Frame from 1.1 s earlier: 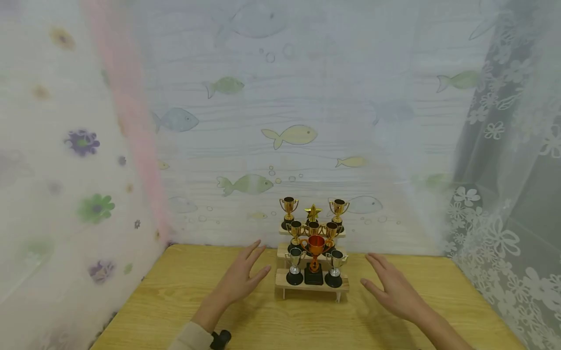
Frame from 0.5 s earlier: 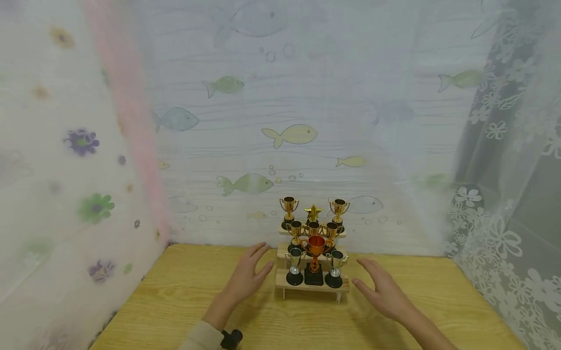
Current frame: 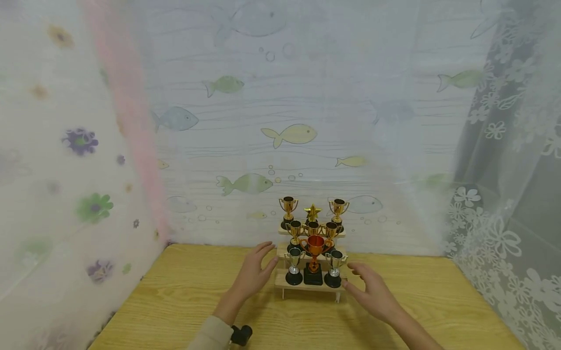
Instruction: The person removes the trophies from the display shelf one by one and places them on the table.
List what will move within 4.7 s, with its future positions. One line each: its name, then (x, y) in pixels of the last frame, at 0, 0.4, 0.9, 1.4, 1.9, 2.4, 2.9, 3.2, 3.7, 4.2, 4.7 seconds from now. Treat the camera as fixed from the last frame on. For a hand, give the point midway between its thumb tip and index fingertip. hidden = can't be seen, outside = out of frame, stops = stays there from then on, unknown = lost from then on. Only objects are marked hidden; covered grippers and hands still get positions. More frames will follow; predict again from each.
small silver trophy with round black base: (333, 269) (333, 269) (333, 269) (334, 269) (333, 269) (333, 269) (337, 269) (339, 268) (341, 268) (348, 266) (352, 265)
right hand: (341, 271) (336, 272) (330, 274) (328, 276) (327, 277) (328, 278) (331, 277) (332, 276) (335, 276) (341, 274) (346, 273)

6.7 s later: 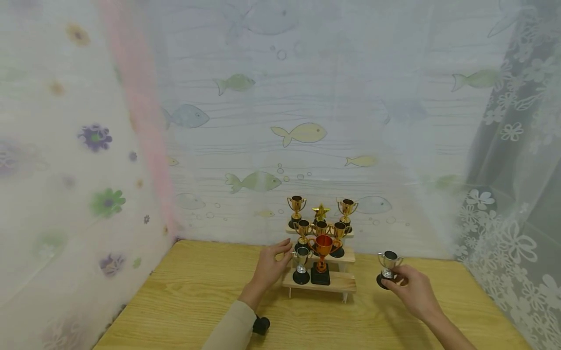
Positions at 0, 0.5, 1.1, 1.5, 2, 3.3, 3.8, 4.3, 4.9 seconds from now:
small silver trophy with round black base: (387, 269) (392, 272) (398, 274) (402, 276) (407, 278) (417, 281) stops
right hand: (381, 279) (386, 280) (391, 281) (395, 281) (400, 282) (409, 285) (411, 286) (417, 288) (411, 291)

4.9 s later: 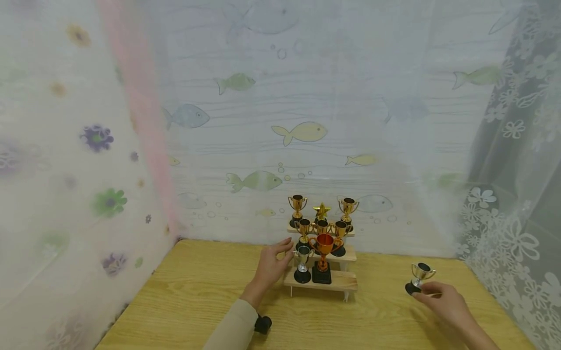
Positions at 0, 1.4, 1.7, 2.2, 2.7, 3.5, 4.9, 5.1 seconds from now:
orange trophy with square black base: (323, 259) (323, 259) (323, 259) (323, 259) (323, 258) (322, 257) (333, 257) (335, 257)
right hand: (412, 290) (354, 272) (334, 269) (321, 271) (317, 267) (315, 267) (325, 269) (327, 269)

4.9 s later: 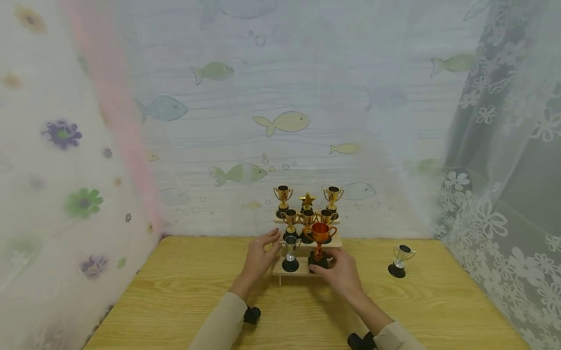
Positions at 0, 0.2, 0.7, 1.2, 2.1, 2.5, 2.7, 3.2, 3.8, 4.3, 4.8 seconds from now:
orange trophy with square black base: (320, 246) (322, 245) (326, 246) (331, 246) (339, 246) (343, 246) (344, 246) (349, 244) (357, 242) (360, 240) (362, 238)
right hand: (312, 258) (315, 258) (320, 258) (325, 257) (333, 259) (337, 259) (339, 258) (343, 257) (351, 255) (353, 252) (354, 252)

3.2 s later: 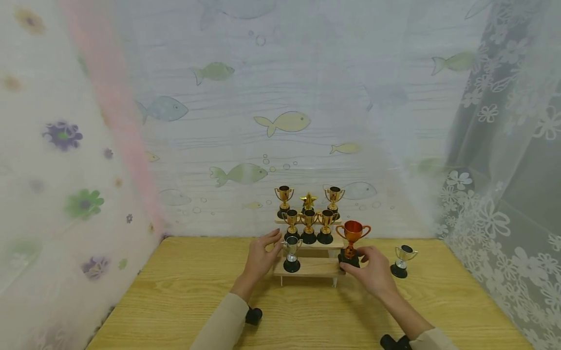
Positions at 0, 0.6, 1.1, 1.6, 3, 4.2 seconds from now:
orange trophy with square black base: (351, 244) (358, 242) (362, 240) (364, 238) (365, 236) (370, 238)
right hand: (345, 257) (352, 255) (355, 253) (356, 252) (359, 247) (363, 249)

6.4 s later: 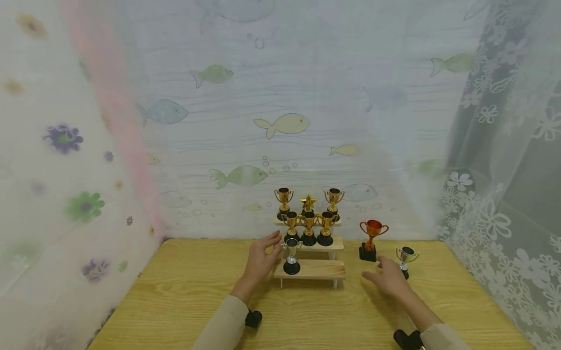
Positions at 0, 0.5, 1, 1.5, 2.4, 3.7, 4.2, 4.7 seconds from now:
right hand: (367, 263) (359, 264) (343, 263) (324, 263) (302, 266) (286, 264) stops

